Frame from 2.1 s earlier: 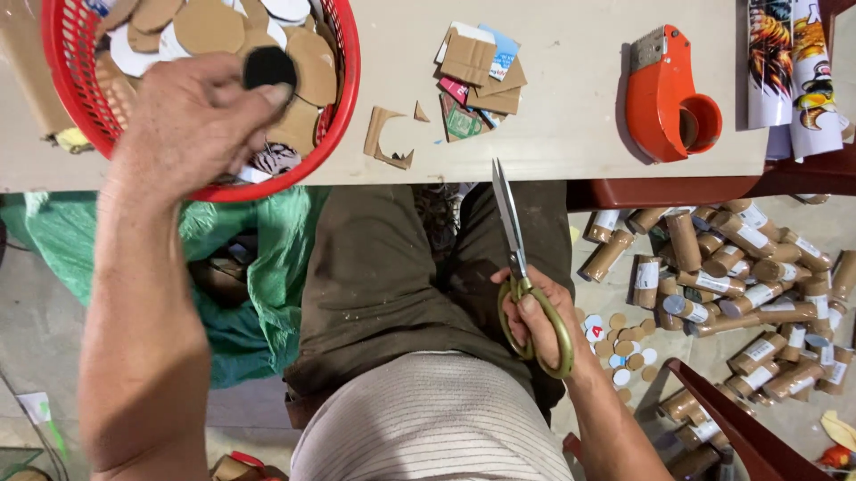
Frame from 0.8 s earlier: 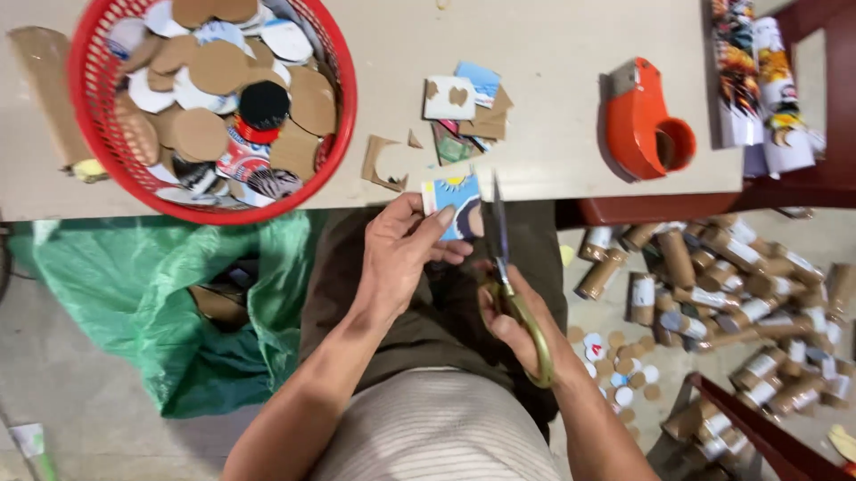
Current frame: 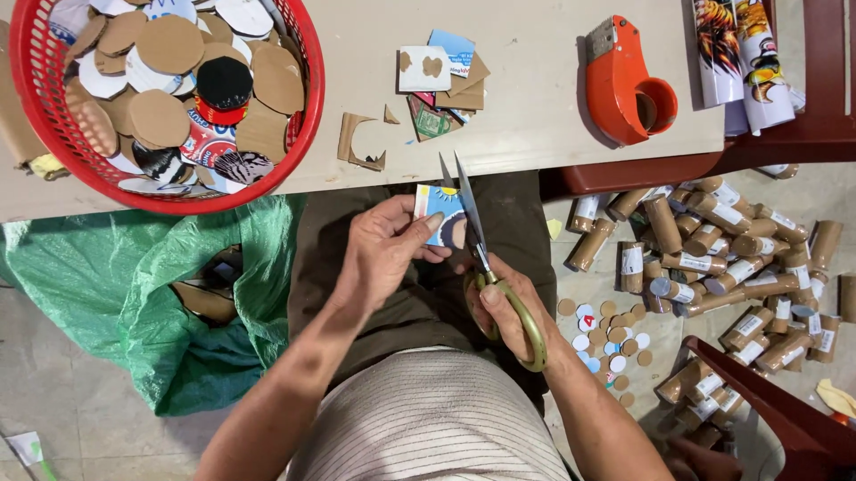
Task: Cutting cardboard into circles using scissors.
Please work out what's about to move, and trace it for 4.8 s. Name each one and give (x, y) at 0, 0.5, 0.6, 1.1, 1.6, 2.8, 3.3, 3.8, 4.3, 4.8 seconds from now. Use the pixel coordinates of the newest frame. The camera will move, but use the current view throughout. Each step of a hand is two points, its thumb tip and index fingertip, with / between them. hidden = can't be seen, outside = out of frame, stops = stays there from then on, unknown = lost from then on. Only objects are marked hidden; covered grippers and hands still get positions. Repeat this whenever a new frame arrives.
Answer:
blue cardboard piece with sun print: (443, 215) (423, 216) (429, 208) (442, 222) (423, 220) (429, 217) (429, 222) (425, 214) (428, 221) (431, 221)
left hand: (436, 219)/(442, 210) (424, 211)/(429, 208) (424, 201)/(430, 195) (451, 235)/(455, 250) (425, 233)/(418, 245) (437, 226)/(432, 246) (432, 220)/(443, 229) (429, 218)/(430, 231) stops
right hand: (485, 290)/(458, 274) (478, 296)/(464, 294) (478, 293)/(464, 290) (491, 301)/(479, 289) (485, 300)/(466, 298) (479, 292)/(459, 290) (473, 304)/(471, 297) (480, 296)/(459, 290) (475, 305)/(461, 284) (486, 297)/(462, 286)

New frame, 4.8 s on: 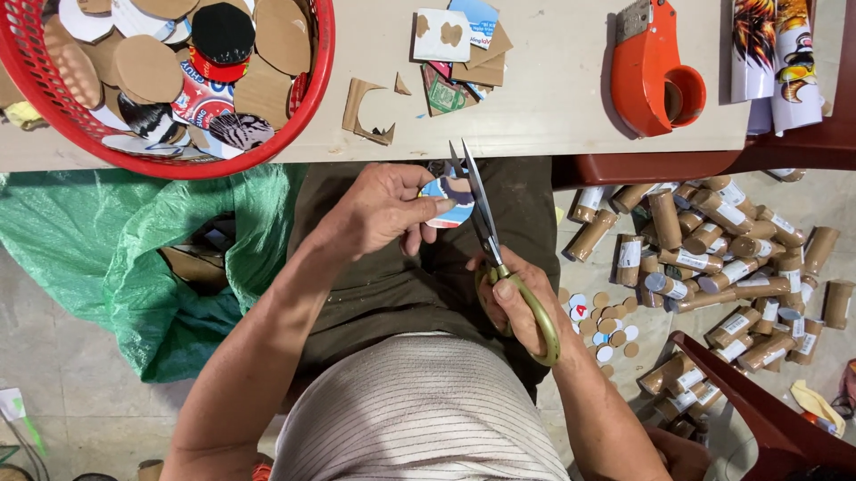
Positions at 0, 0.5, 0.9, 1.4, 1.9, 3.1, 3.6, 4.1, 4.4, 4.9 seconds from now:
gold-handled scissors: (500, 265) (501, 264) (497, 264) (512, 257) (531, 243) (490, 259) (496, 263) (497, 256) (496, 254) (493, 261)
blue cardboard piece with sun print: (445, 202) (442, 189) (441, 192) (352, 118) (217, 63) stops
white cardboard piece with brown patches: (441, 35) (441, 35) (441, 35) (441, 35) (441, 35) (444, 204) (431, 190) (447, 187) (443, 193) (434, 171)
left hand: (446, 203)/(448, 211) (443, 183)/(438, 194) (442, 186)/(446, 195) (341, 112)/(351, 113) (419, 60)/(409, 17) (443, 199)/(445, 198) (437, 178)/(438, 171) (464, 196)/(468, 206) (460, 204)/(459, 222) (432, 181)/(430, 191)
right hand: (501, 286)/(471, 271) (495, 297)/(474, 269) (491, 295)/(473, 268) (505, 278)/(484, 261) (547, 253)/(493, 243) (483, 289)/(470, 266) (491, 277)/(468, 273) (489, 285)/(475, 260) (498, 274)/(468, 262) (487, 276)/(467, 270)

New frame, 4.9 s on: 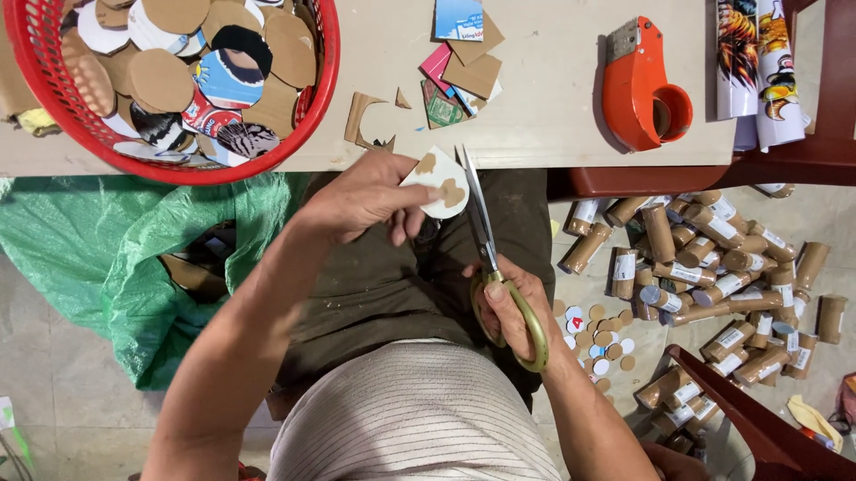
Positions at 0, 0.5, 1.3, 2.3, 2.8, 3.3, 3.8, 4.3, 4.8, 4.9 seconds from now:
gold-handled scissors: (494, 271) (489, 261) (491, 274) (489, 277) (493, 274) (501, 277) (498, 274) (510, 259) (531, 253) (534, 253)
white cardboard piece with brown patches: (437, 184) (443, 199) (443, 186) (435, 203) (444, 216) (441, 203) (413, 178) (165, 36) stops
brown cardboard piece with light blue side: (459, 19) (459, 19) (459, 19) (459, 19) (459, 19) (459, 19) (459, 19) (459, 19) (459, 19) outside
left hand: (436, 193)/(433, 203) (461, 212)/(465, 222) (437, 192)/(440, 200) (445, 213)/(441, 222) (449, 221)/(451, 235) (440, 199)/(432, 219) (408, 180)/(407, 193) (314, 47)/(286, 5) (429, 62)/(448, 3) (432, 60)/(444, 25)
right hand: (488, 285)/(467, 280) (487, 288)/(475, 278) (482, 287)/(466, 284) (487, 293)/(469, 292) (487, 300)/(470, 275) (495, 292)/(475, 287) (493, 279)/(473, 280) (517, 271)/(482, 262) (535, 264)/(497, 247) (534, 266)/(497, 247)

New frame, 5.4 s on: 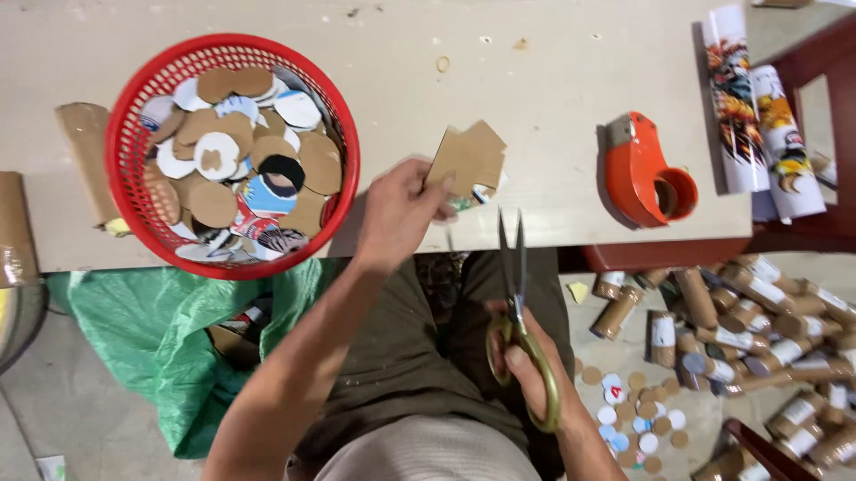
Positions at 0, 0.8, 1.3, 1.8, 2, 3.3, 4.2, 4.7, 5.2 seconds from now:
gold-handled scissors: (516, 321) (493, 337) (493, 349) (500, 345) (500, 345) (502, 347) (503, 344) (506, 350) (498, 348)
brown cardboard piece with light blue side: (459, 163) (444, 272) (438, 269) (454, 289) (445, 284) (453, 285) (465, 289) (450, 282) (451, 296)
left hand: (451, 176)/(445, 176) (436, 277)/(447, 271) (445, 274)/(449, 260) (463, 296)/(464, 310) (452, 291)/(447, 304) (465, 293)/(466, 308) (472, 296)/(474, 308) (451, 295)/(441, 310) (462, 302)/(458, 315)
right hand: (512, 346)/(491, 305) (486, 347)/(470, 341) (480, 361)/(474, 358) (497, 363)/(478, 350) (498, 361)/(479, 355) (497, 367)/(483, 353) (500, 366)/(481, 346) (498, 365)/(485, 362) (491, 377)/(488, 360)

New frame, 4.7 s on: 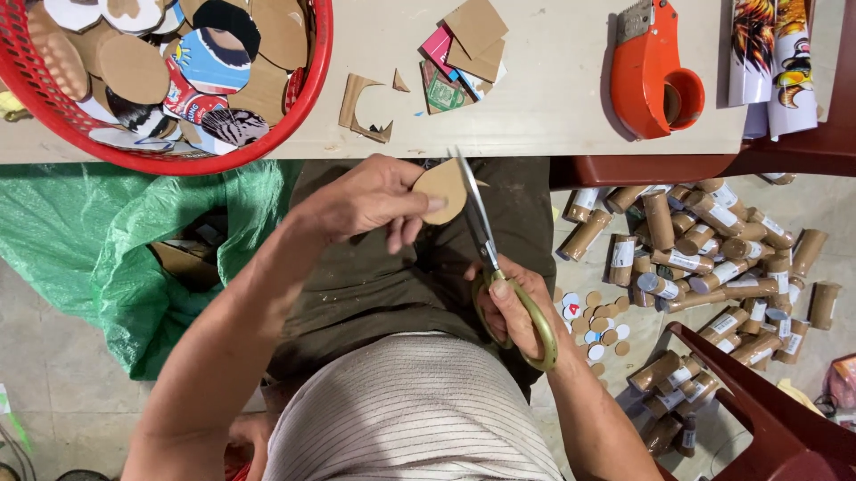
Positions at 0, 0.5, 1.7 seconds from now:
gold-handled scissors: (496, 269) (490, 266) (496, 244)
brown cardboard piece with light blue side: (440, 192) (441, 209) (431, 173)
left hand: (439, 209)/(426, 228) (451, 218)/(445, 233) (436, 172)/(389, 182)
right hand: (492, 282)/(470, 283) (487, 293)/(475, 281) (487, 276)/(468, 247)

